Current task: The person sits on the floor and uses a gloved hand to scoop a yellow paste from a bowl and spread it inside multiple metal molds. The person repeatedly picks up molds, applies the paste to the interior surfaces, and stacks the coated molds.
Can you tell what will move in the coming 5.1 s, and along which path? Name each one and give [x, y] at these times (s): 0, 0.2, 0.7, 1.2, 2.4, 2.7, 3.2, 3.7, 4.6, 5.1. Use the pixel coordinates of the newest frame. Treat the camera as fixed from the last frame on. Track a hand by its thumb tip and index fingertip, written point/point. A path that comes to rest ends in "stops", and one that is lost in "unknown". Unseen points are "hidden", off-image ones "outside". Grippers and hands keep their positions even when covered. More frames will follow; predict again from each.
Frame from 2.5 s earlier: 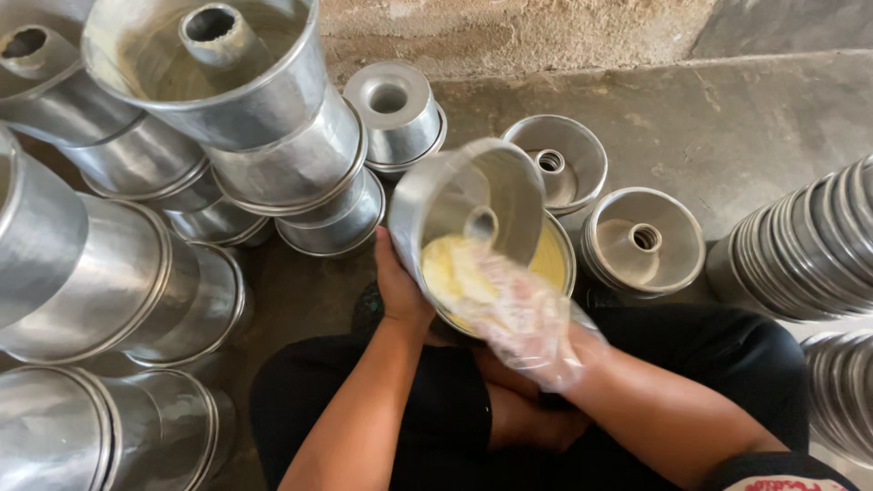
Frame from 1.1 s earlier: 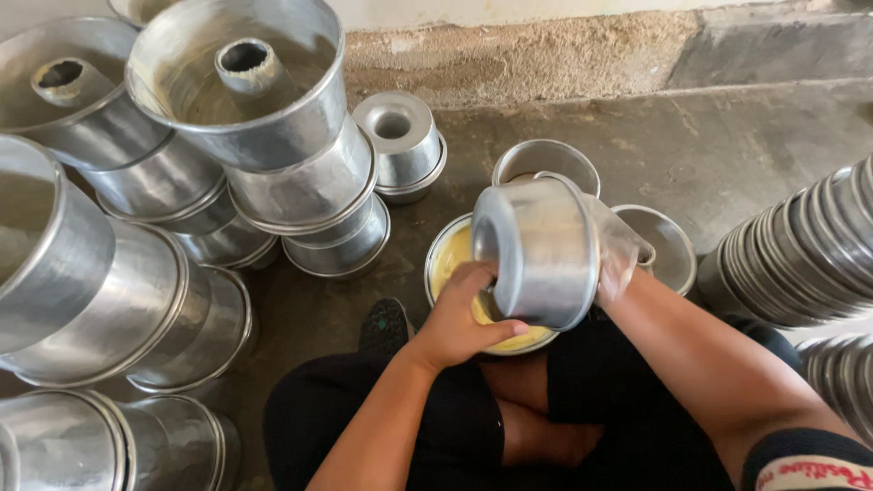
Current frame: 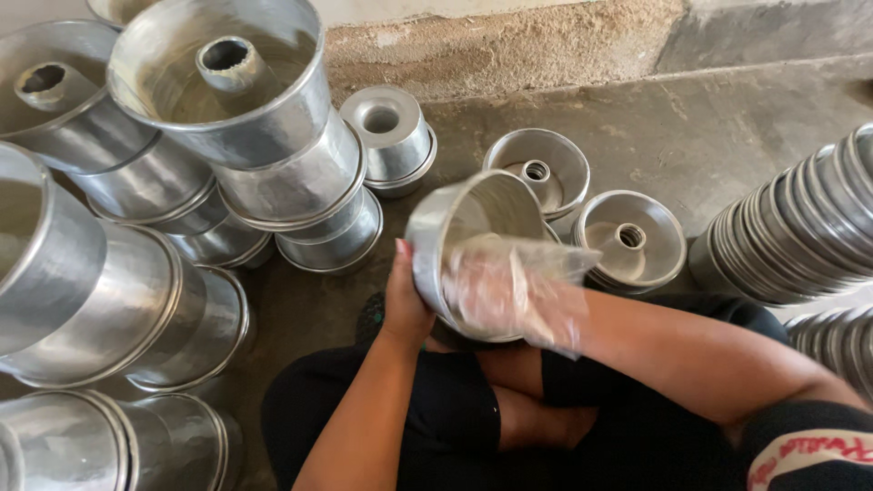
small metal tube mold: [480, 252] [463, 251] [484, 257] [456, 216] [370, 77] [374, 87] stops
small metal tube mold: [537, 172] [537, 172] [537, 172] [537, 172] [537, 172] [537, 172] [537, 172] [549, 165] [458, 262] [476, 266]
left hand: [396, 241]/[435, 226] [379, 240]/[422, 218] [398, 237]/[438, 223] [382, 236]/[420, 214] [413, 209]/[416, 194] [419, 212]/[422, 196] [427, 206]/[437, 191] [442, 222]/[467, 210] [450, 255]/[446, 248] [415, 243]/[459, 241]
right hand: [481, 273]/[466, 244] [495, 278]/[477, 255] [496, 232]/[484, 214] [512, 261]/[505, 253] [391, 95]/[395, 104] [407, 93]/[402, 88] [534, 162]/[534, 160] [553, 179]/[552, 177] [467, 234]/[448, 232] [460, 249]/[444, 241]

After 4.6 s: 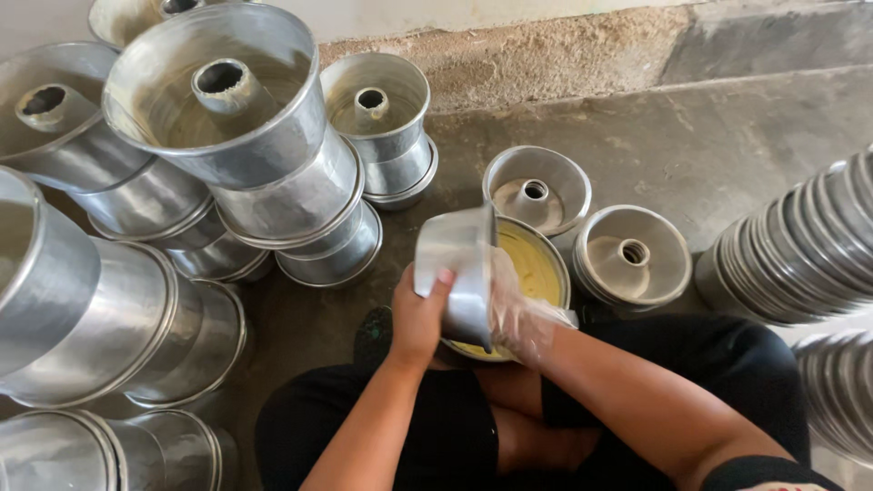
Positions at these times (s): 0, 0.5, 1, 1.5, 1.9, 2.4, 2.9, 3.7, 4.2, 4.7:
small metal tube mold: [457, 277] [474, 281] [497, 260] [421, 227] [413, 225] [425, 243] [441, 253] [440, 248] [474, 289] [455, 251]
left hand: [448, 270]/[445, 262] [412, 259]/[457, 256] [491, 314]/[477, 268] [374, 254]/[395, 238] [343, 253]/[366, 228] [345, 257]/[384, 228] [366, 258]/[398, 237] [360, 258]/[393, 236] [406, 247]/[436, 248] [383, 253]/[416, 241]
right hand: [466, 248]/[447, 246] [458, 264]/[443, 255] [487, 236]/[475, 223] [535, 297]/[527, 285] [532, 262]/[513, 255] [437, 291]/[419, 271] [452, 262]/[435, 254] [456, 306]/[438, 302] [486, 249]/[472, 246] [460, 290]/[446, 281]

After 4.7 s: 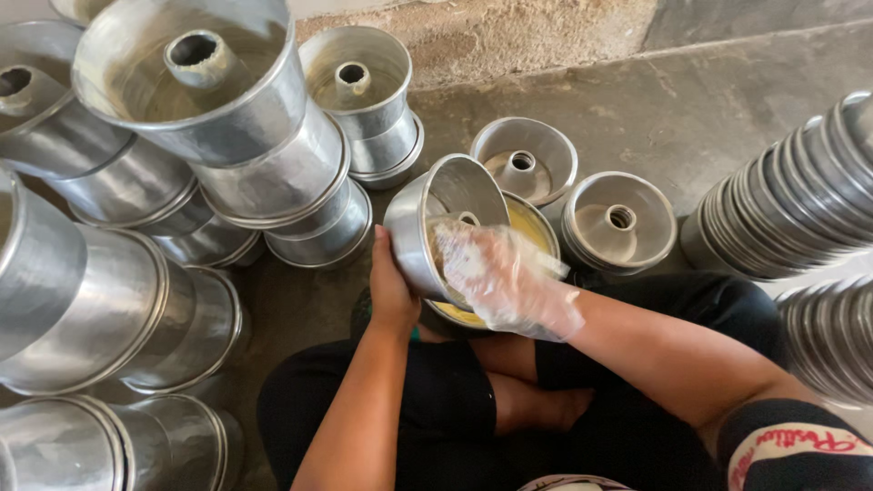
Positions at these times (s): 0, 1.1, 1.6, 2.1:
small metal tube mold: [449, 229] [495, 228] [467, 234] [463, 237]
left hand: [376, 232]/[410, 220] [490, 303]/[480, 258] [461, 264]/[458, 239] [435, 237]/[445, 225]
right hand: [455, 266]/[441, 258] [477, 201]/[460, 197] [457, 211]/[442, 203] [453, 248]/[441, 237]

